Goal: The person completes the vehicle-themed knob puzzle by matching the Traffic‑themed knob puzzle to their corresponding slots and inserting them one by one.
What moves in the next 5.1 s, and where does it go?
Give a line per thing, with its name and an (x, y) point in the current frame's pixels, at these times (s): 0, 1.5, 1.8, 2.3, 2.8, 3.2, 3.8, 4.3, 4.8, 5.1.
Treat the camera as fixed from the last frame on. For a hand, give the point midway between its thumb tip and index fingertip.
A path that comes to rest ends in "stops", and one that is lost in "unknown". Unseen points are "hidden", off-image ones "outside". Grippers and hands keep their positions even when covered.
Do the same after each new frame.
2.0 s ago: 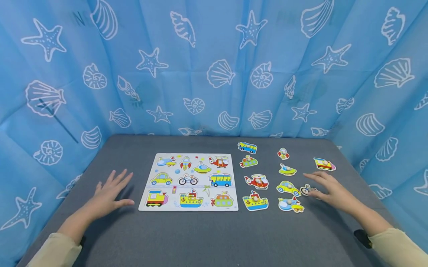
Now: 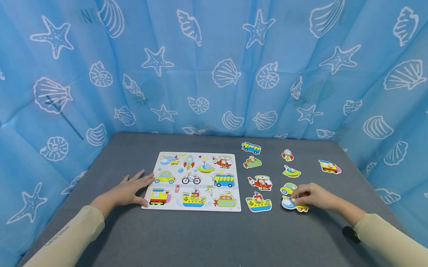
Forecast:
blue and yellow airplane puzzle piece: (294, 205) (260, 178) (256, 175) (248, 171) (241, 169) (232, 169) (219, 167) (211, 166) (202, 165) (198, 164)
right hand: (297, 201) (264, 175) (259, 172) (252, 168) (245, 166) (236, 166) (223, 164) (214, 162) (206, 161) (202, 161)

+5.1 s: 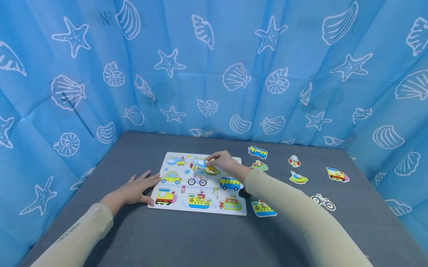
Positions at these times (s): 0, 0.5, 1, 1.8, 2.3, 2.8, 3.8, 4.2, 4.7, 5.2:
blue and yellow airplane puzzle piece: (205, 165) (201, 164) (195, 163) (187, 163) (183, 162) (177, 162) stops
right hand: (209, 162) (204, 161) (199, 161) (191, 160) (186, 159) (182, 159) (178, 158) (178, 160) (184, 156) (196, 157)

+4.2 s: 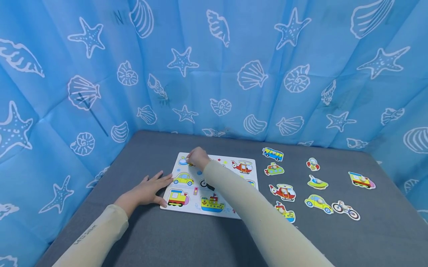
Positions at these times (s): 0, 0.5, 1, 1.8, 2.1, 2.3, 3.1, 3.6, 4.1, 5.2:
right hand: (190, 160) (196, 157) (209, 158) (235, 164) (241, 164) (245, 165) (262, 164) (273, 164) (286, 163) (313, 160)

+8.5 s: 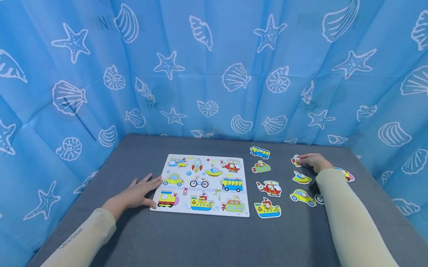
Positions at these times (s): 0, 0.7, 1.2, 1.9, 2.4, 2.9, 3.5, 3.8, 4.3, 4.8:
red-finned rocket puzzle piece: (298, 161) (299, 161) (296, 159) (291, 157) (285, 157) (277, 159) (263, 160) (256, 160) (246, 161) (239, 161)

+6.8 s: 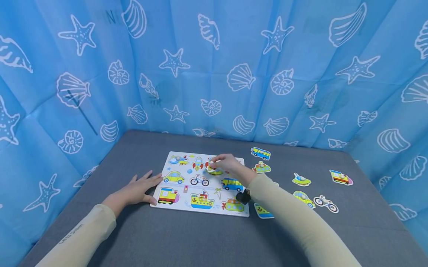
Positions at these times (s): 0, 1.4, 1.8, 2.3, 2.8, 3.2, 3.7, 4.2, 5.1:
red-finned rocket puzzle piece: (211, 165) (198, 166) stops
right hand: (214, 163) (202, 164) (200, 163) (204, 164) (208, 165) (226, 160) (252, 162) (269, 164) (295, 169)

